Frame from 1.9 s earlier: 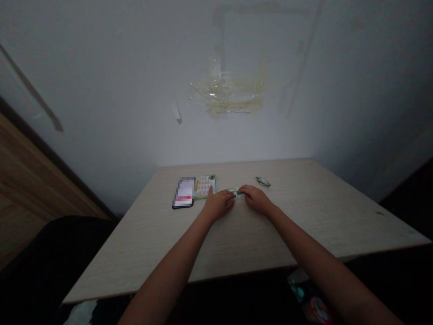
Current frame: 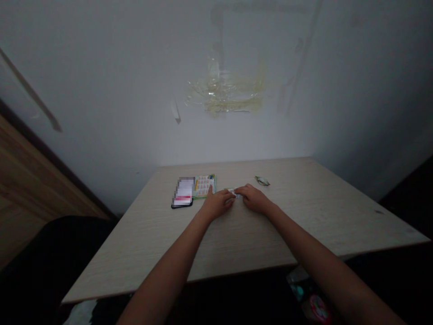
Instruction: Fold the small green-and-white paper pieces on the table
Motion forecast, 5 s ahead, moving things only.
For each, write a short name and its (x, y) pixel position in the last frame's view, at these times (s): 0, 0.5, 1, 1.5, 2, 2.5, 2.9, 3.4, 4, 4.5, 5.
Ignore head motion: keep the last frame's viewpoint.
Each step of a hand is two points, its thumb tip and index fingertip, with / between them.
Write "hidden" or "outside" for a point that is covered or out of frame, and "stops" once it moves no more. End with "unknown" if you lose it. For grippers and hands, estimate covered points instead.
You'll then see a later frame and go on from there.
left hand: (233, 201)/(236, 198) (234, 202)/(237, 201) (234, 204)/(238, 200) (234, 206)/(239, 201) (233, 203)/(236, 198) (231, 201)/(235, 199) (232, 203)/(235, 199) (233, 205)/(238, 199) (231, 202)/(234, 198) (230, 200)/(231, 196) (226, 196)/(226, 192)

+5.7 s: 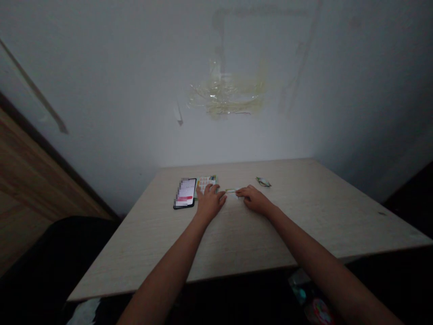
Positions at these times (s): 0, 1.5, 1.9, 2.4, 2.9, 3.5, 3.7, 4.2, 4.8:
left hand: (226, 197)/(226, 193) (232, 197)/(227, 194) (238, 201)/(230, 191) (232, 200)/(228, 193) (230, 199)/(230, 198) (226, 195)/(226, 194) stops

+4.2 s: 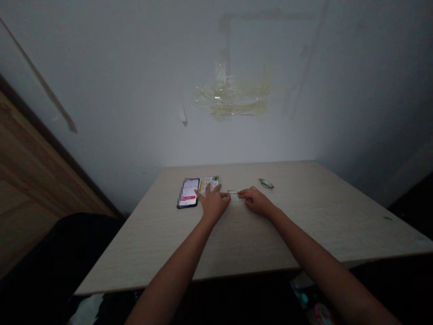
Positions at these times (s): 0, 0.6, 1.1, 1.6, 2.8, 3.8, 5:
left hand: (230, 195)/(229, 195) (229, 194)/(230, 195) (230, 194)/(229, 196) (230, 194)/(230, 195) (238, 201)/(231, 194) (231, 197)/(230, 196) (229, 196)/(230, 195)

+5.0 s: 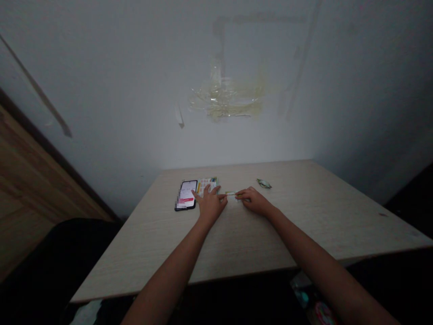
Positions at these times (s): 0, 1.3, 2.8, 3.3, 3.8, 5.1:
left hand: (227, 197)/(227, 196) (228, 196)/(228, 198) (234, 201)/(230, 195) (235, 201)/(234, 197) (232, 201)/(234, 197) (232, 201)/(234, 197)

